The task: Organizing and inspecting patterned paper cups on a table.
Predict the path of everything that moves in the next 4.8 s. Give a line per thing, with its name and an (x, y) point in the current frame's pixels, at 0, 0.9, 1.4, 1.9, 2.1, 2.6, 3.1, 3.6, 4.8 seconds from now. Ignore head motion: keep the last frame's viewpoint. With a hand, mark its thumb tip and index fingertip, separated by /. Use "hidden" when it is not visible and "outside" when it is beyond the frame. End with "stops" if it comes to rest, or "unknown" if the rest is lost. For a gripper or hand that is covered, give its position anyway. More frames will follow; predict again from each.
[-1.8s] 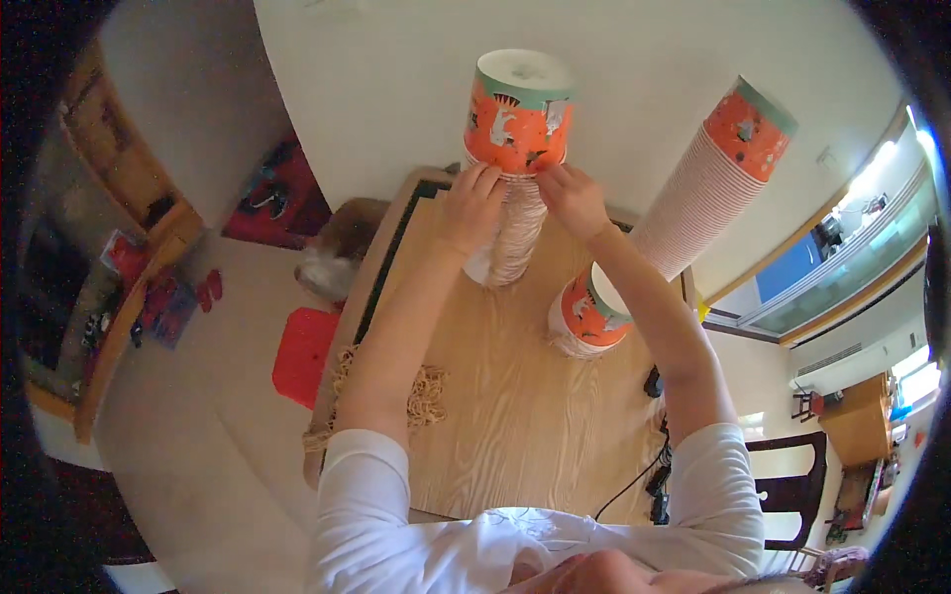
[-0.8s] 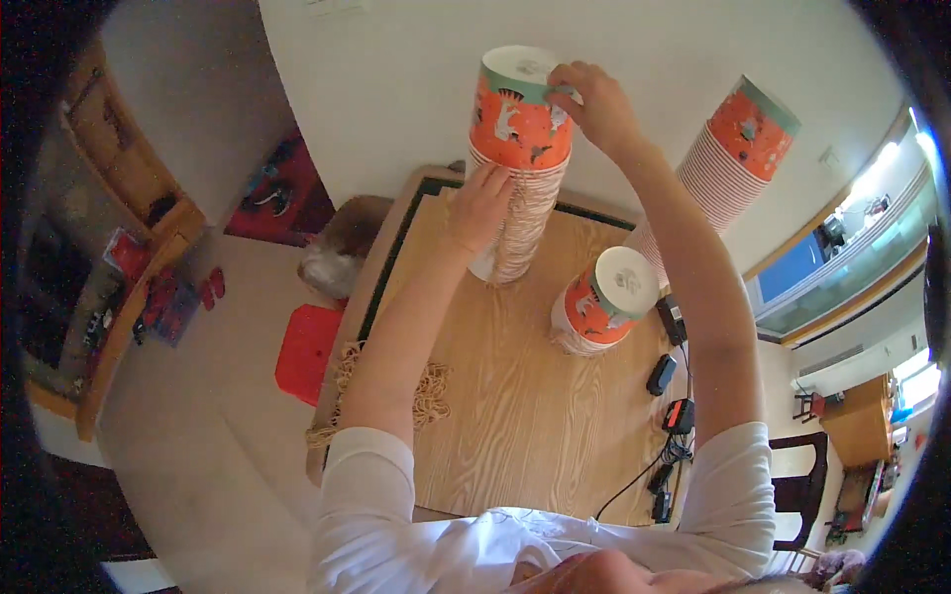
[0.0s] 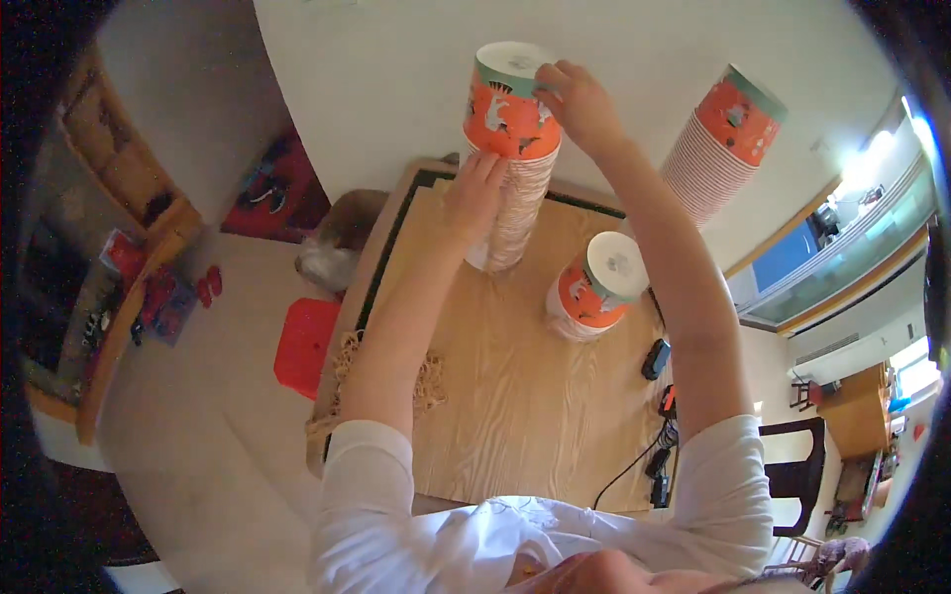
orange patterned paper cup with green band: (603, 278) (597, 293) (633, 305) (577, 399) (567, 406) (575, 430) (557, 439) (574, 424) (575, 433)
orange patterned paper cup with green band: hidden hidden hidden (499, 395) (493, 406) (495, 432) (471, 427) (502, 408) (459, 398)
left hand: (496, 180)/(501, 159) (490, 382)/(488, 375) (526, 359)/(525, 350) (487, 378)/(509, 374) (479, 391)/(498, 389) (462, 415)/(480, 415) (452, 436)/(470, 420) (488, 463)/(485, 446) (459, 442)/(463, 432)
right hand: (544, 96)/(544, 80) (614, 300)/(615, 294) (660, 321)/(663, 314) (642, 409)/(653, 402) (628, 417)/(637, 412) (645, 438)/(656, 431) (627, 447)/(638, 443) (631, 409)/(635, 403) (574, 441)/(578, 431)

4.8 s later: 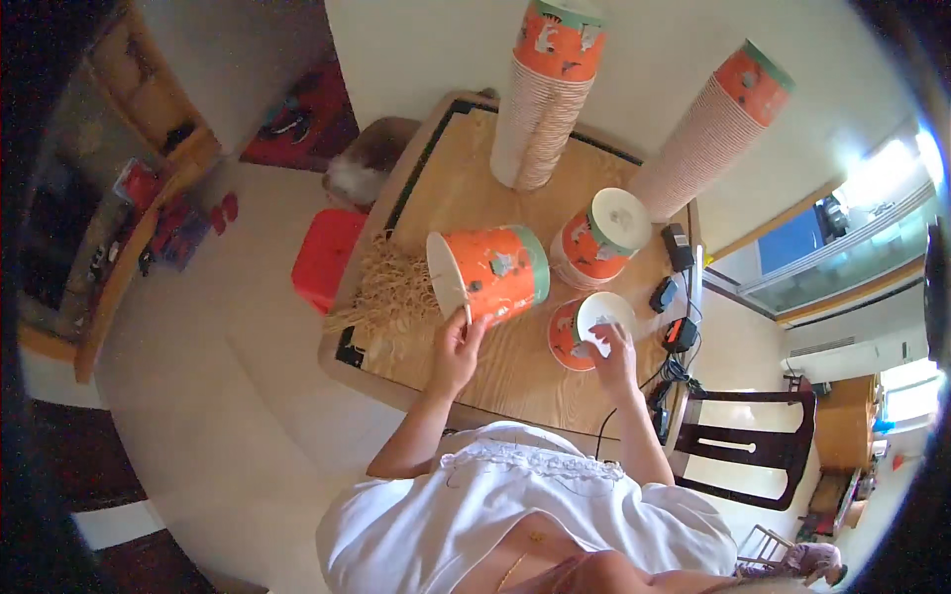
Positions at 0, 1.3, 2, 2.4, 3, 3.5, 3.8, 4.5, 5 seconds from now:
orange patterned paper cup with green band: (487, 275) (499, 321) (521, 369) (521, 372) (525, 368) (492, 290) (507, 278) (526, 284) (540, 242)
left hand: (483, 319)/(487, 311) (492, 314)/(480, 303) (497, 350)/(496, 350) (499, 354)/(498, 353) (493, 348)/(493, 347) (531, 363)/(527, 356) (460, 339)/(455, 331) (507, 308)/(504, 296) (500, 289)/(485, 262)
right hand: (586, 345)/(591, 336) (534, 332)/(539, 313) (523, 363)/(514, 344) (526, 370)/(511, 353) (527, 367)/(511, 357) (535, 298)/(547, 284) (545, 297)/(555, 285) (551, 290)/(570, 266) (573, 286)/(584, 283)

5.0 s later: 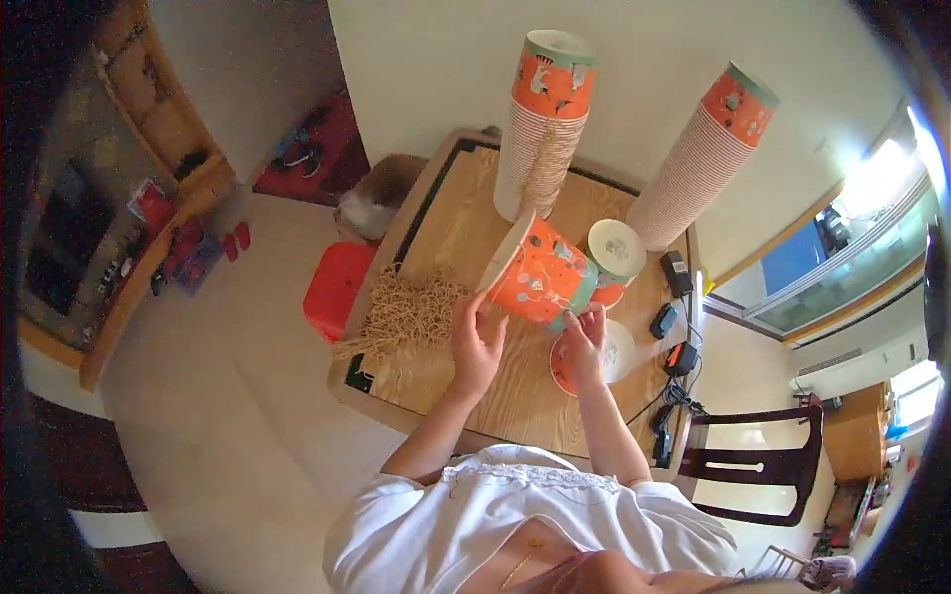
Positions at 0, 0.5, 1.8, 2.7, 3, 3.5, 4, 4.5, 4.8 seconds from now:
orange patterned paper cup with green band: (605, 353) (605, 353) (605, 353) (605, 353) (605, 353) (580, 353) (545, 322) (521, 338) (519, 354)
orange patterned paper cup with green band: (538, 273) (616, 86) (555, 64) (555, 72) stops
left hand: (501, 318)/(486, 292) (630, 181)/(610, 147) (526, 136)/(533, 118) (528, 131)/(532, 113) (508, 216)/(514, 188) (479, 352)/(479, 341) (483, 338)/(487, 332) (469, 344)/(463, 332) (479, 350)/(482, 347)
right hand: (570, 314)/(580, 311) (641, 150)/(646, 135) (591, 50)/(588, 43) (584, 65)/(578, 55) (589, 215)/(589, 189) (594, 368)/(599, 360) (591, 356)/(598, 352) (554, 369)/(557, 368) (556, 379)/(558, 376)

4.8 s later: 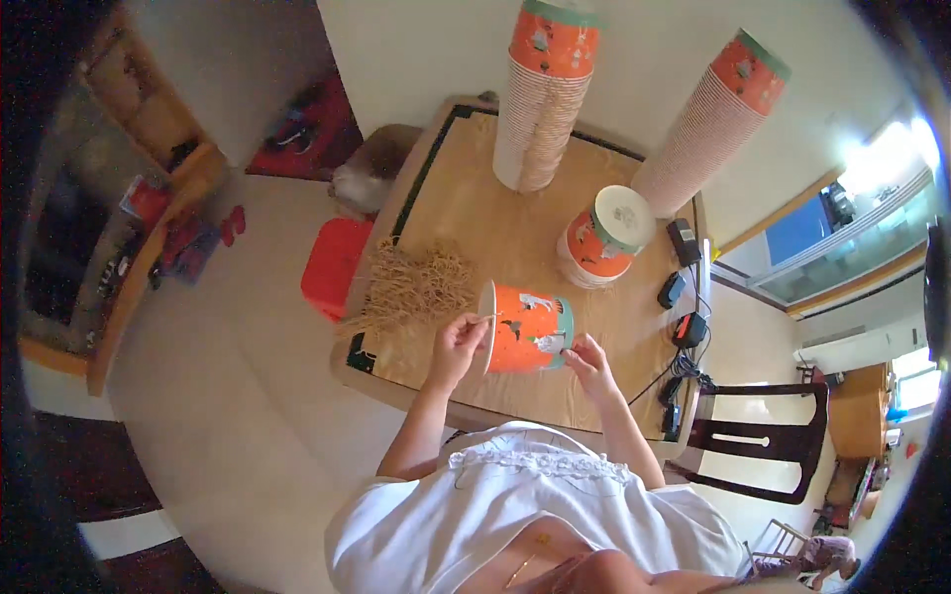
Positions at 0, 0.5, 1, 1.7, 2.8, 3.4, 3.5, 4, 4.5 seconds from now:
orange patterned paper cup with green band: (526, 328) (510, 331) (517, 323) (513, 320) (508, 294) (493, 297) (504, 301) (495, 303) (488, 300)
left hand: (485, 326)/(488, 323) (513, 350)/(511, 342) (504, 348)/(502, 337) (501, 341)/(495, 337) (466, 300)/(472, 290) (500, 313)/(498, 293) (506, 326)/(505, 308) (485, 331)/(487, 333) (477, 311)/(463, 309)
right hand: (566, 353)/(567, 350) (553, 348)/(558, 346) (514, 338)/(518, 334) (513, 340)/(514, 335) (517, 351)/(521, 342) (515, 330)/(516, 325) (511, 333)/(511, 328) (500, 343)/(490, 323) (491, 351)/(491, 343)

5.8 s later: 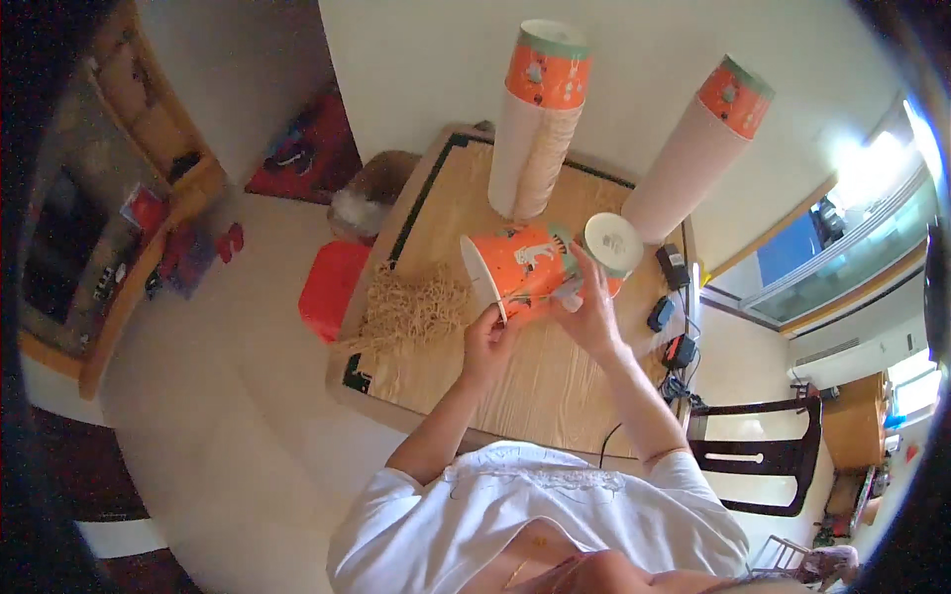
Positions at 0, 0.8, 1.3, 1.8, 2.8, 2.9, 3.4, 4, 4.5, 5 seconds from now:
orange patterned paper cup with green band: (520, 272) (570, 12) (551, 46) (548, 59) stops
orange patterned paper cup with green band: (608, 249) (608, 249) (608, 249) (608, 249) (608, 249) (601, 254) (602, 261) (639, 220) (569, 310) (576, 334)
orange patterned paper cup with green band: hidden hidden hidden hidden hidden hidden hidden hidden (501, 316) (492, 351)
left hand: (519, 320)/(518, 305) (537, 132)/(540, 112) (524, 134)/(531, 113) (522, 132)/(528, 104) (520, 141)/(527, 120) (513, 192)/(515, 168) (498, 317)/(497, 300) (514, 321)/(513, 310) (492, 313)/(509, 315) (471, 334)/(487, 339)
right hand: (553, 301)/(574, 248) (605, 33)/outside (577, 59)/(560, 19) (570, 75)/(550, 36) (596, 224)/(601, 206) (596, 278)/(603, 259) (606, 278)/(610, 266) (643, 247)/(652, 236) (598, 350)/(614, 342) (613, 367)/(629, 360)

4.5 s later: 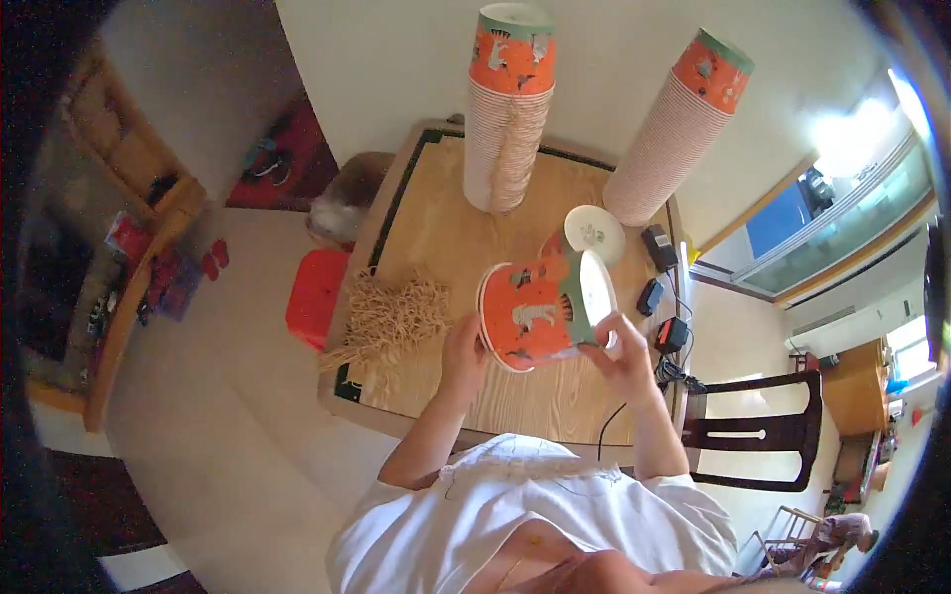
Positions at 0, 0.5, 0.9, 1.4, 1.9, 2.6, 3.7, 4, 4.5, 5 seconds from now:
orange patterned paper cup with green band: (548, 309) (557, 334) (557, 308) (567, 360) (567, 369) stops
orange patterned paper cup with green band: (481, 318) (477, 353) (474, 322) (456, 308) (475, 288) (475, 308) (490, 299) (502, 310) (494, 311) (480, 280)
left hand: (472, 315)/(490, 315) (455, 337)/(471, 340) (460, 342)/(467, 328) (418, 324)/(421, 308) (457, 315)/(451, 297) (429, 316)/(438, 301) (491, 347)/(490, 328) (503, 350)/(500, 335) (493, 339)/(490, 342) (479, 309)/(476, 311)
right hand: (584, 346)/(599, 337) (600, 363)/(616, 355) (596, 334)/(611, 331) (568, 370)/(577, 359) (494, 359)/(495, 340) (526, 327)/(540, 295) (499, 346)/(505, 333) (514, 334)/(519, 324) (510, 342)/(510, 331) (526, 299)/(536, 276)

